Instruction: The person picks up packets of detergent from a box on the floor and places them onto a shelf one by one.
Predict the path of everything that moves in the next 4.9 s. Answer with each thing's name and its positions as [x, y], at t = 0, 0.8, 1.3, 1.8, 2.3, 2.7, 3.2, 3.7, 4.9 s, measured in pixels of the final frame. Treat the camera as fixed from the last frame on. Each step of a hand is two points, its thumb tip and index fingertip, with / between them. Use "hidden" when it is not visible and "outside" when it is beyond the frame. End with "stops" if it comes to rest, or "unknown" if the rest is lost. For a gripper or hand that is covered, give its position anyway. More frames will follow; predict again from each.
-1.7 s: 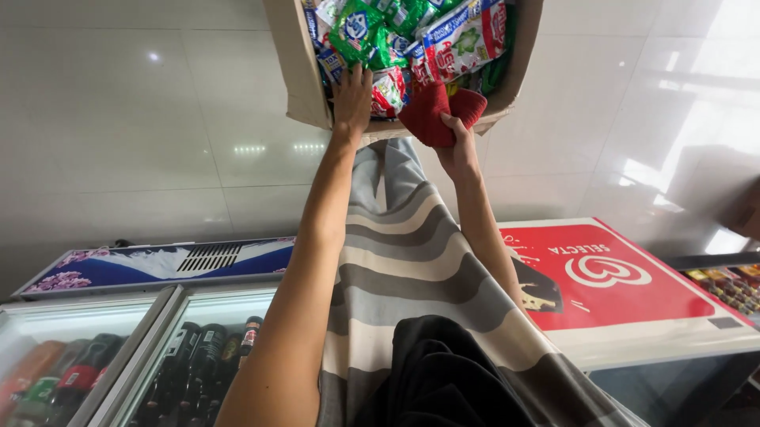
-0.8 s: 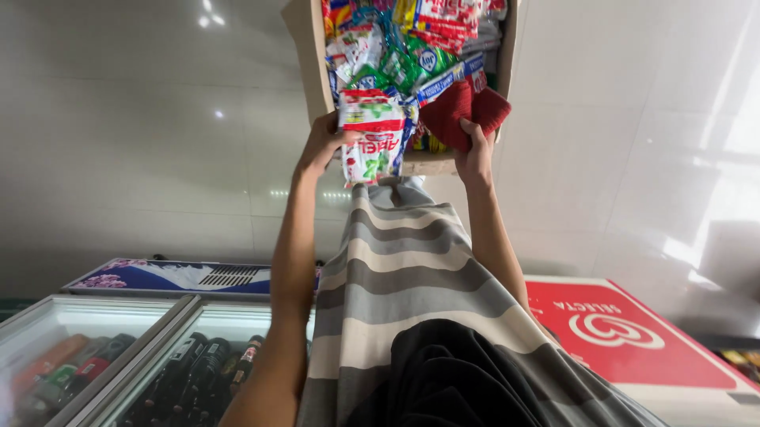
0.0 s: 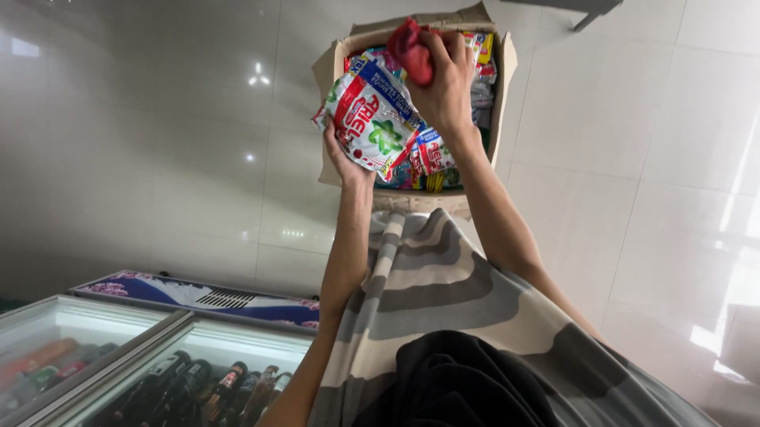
red cloth: [412, 50] [413, 60] [412, 105] [416, 113] [427, 114] [408, 143] [400, 159] stops
strip of Ariel detergent sachets: [372, 119] [349, 74] [343, 52] [339, 58] [358, 54] [350, 26] [364, 55] [356, 45] [355, 96]
left hand: [326, 121]/[338, 101] [298, 60]/[322, 39] outside outside outside outside outside [286, 5]/outside [339, 113]/[345, 83]
right hand: [402, 77]/[418, 36] [384, 90]/[400, 51] [385, 126]/[395, 92] [388, 135]/[411, 96] [400, 123]/[421, 102] [403, 125]/[449, 89] [375, 64]/[393, 30] [372, 118]/[387, 62] [371, 61]/[371, 46]

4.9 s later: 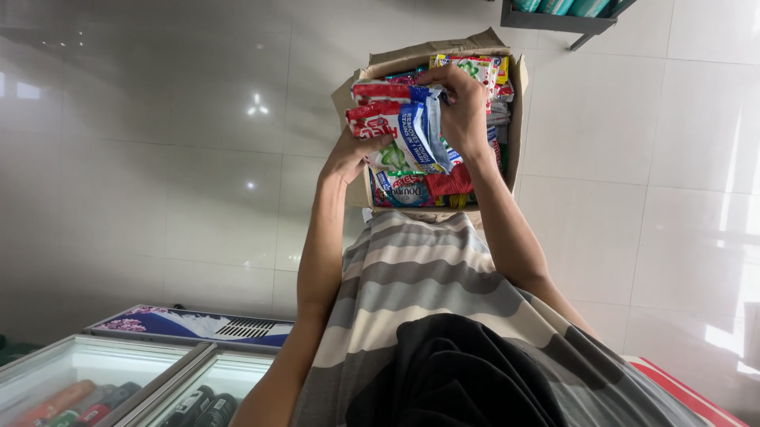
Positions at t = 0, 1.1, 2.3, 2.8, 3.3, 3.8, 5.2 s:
red cloth: [450, 180] [450, 180] [444, 165] [460, 188] [494, 169] [483, 174] [483, 174]
strip of Ariel detergent sachets: [398, 125] [407, 138] [383, 151] [387, 135] stops
strip of Ariel detergent sachets: [484, 152] [484, 152] [484, 152] [473, 148] [452, 158] [399, 142] [380, 147]
left hand: [389, 141]/[389, 113] [387, 141]/[388, 136] [393, 184]/[379, 169] [453, 161]/[444, 142] [444, 175]/[441, 167] [364, 162]/[371, 138] [361, 197]/[370, 168]
right hand: [421, 92]/[423, 79] [421, 138]/[452, 118] [447, 161]/[465, 137] [472, 190]/[481, 179] [514, 169]/[523, 157] [414, 150]/[423, 106] unknown

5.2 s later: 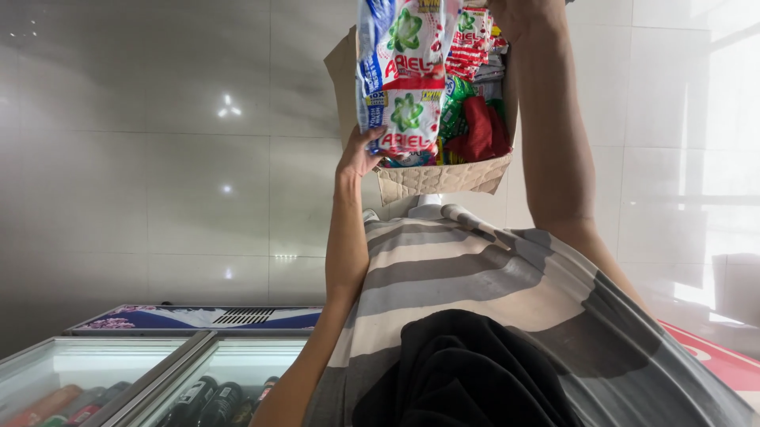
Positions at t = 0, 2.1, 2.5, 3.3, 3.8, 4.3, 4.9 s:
strip of Ariel detergent sachets: [389, 91] [389, 91] [389, 91] [389, 91] [389, 91] [386, 98] [412, 99]
strip of Ariel detergent sachets: [404, 74] [429, 12] [387, 31] [403, 95] [396, 116] [394, 116] [417, 114]
left hand: [382, 132]/[386, 108] [391, 56]/[380, 55] [358, 43]/[382, 34] [398, 111]/[398, 109] [397, 121]/[387, 121] [393, 117]/[388, 122] [415, 118]/[399, 119]

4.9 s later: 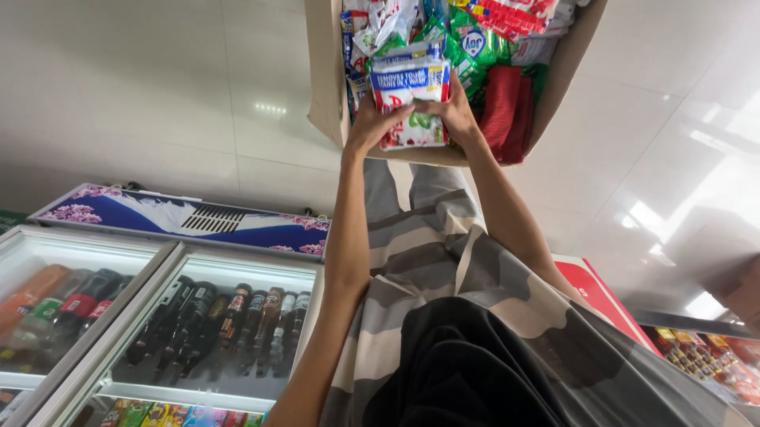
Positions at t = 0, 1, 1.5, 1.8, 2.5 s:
strip of Ariel detergent sachets: [408, 85] [93, 232] outside outside outside
strip of Ariel detergent sachets: [411, 107] [171, 198] outside outside outside
left hand: [408, 106]/[392, 82] [174, 197]/[190, 169] outside outside outside
right hand: [419, 107]/[430, 66] [154, 236]/[145, 172] outside outside outside

